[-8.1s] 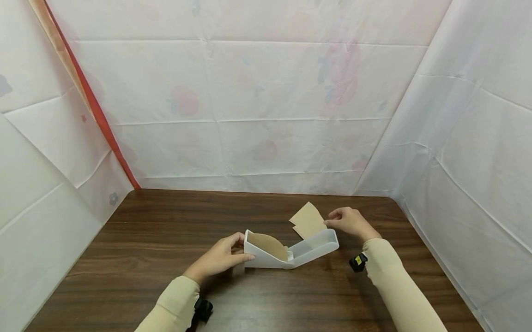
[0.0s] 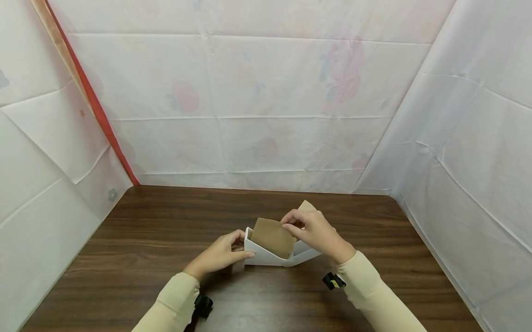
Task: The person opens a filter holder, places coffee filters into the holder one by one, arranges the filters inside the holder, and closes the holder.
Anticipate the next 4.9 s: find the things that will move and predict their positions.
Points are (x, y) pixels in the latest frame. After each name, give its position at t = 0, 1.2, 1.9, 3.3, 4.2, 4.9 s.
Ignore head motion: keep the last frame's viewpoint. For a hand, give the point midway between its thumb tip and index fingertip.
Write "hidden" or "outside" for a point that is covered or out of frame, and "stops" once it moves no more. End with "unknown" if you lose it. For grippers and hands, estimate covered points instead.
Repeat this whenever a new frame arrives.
right hand: (276, 228) (268, 237) (266, 242) (269, 234) (287, 219) (303, 207)

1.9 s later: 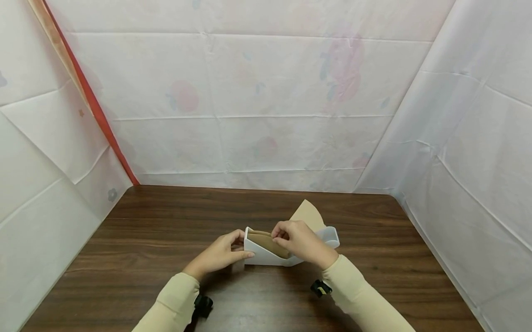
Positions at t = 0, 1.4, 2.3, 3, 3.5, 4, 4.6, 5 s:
right hand: (266, 241) (269, 234) (286, 219) (303, 206) (309, 203) (314, 205) (309, 210) (308, 209)

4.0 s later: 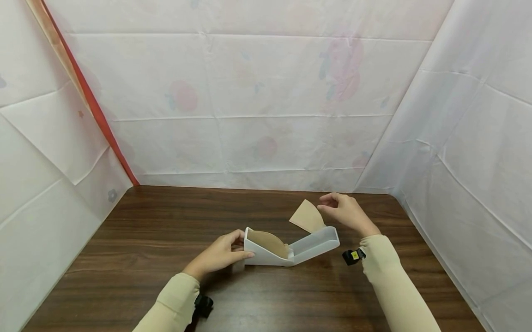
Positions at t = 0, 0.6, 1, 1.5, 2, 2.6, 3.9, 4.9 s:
right hand: (313, 204) (309, 210) (308, 209) (306, 209) (306, 211) (308, 214) (310, 216) (311, 210)

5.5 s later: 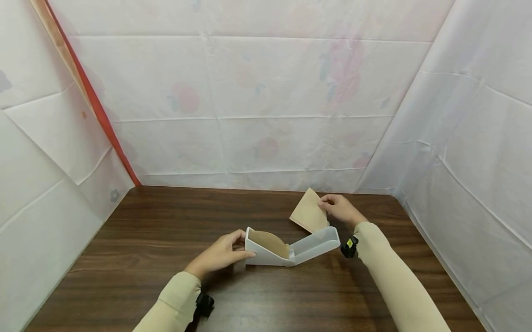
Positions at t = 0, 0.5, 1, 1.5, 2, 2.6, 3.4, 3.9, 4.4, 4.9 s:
brown paper coffee filter: (309, 212) (308, 209) (306, 206) (301, 204) (296, 208) (287, 217) (275, 231) (272, 237) (271, 241) (269, 243)
right hand: (312, 205) (310, 201) (309, 196) (305, 193) (301, 196) (290, 206) (276, 220) (273, 226) (269, 234) (265, 240)

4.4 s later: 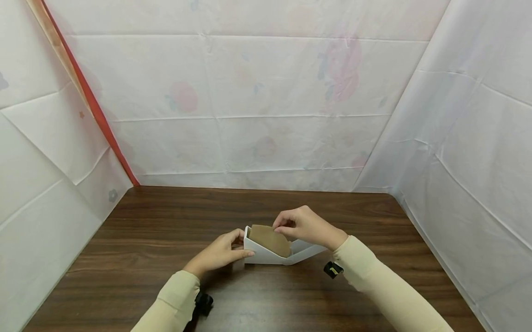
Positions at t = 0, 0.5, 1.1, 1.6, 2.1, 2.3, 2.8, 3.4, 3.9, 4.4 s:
right hand: (268, 232) (264, 238) (263, 242) (264, 240) (269, 235) (271, 234) (286, 229) (307, 225) (316, 230) (320, 237)

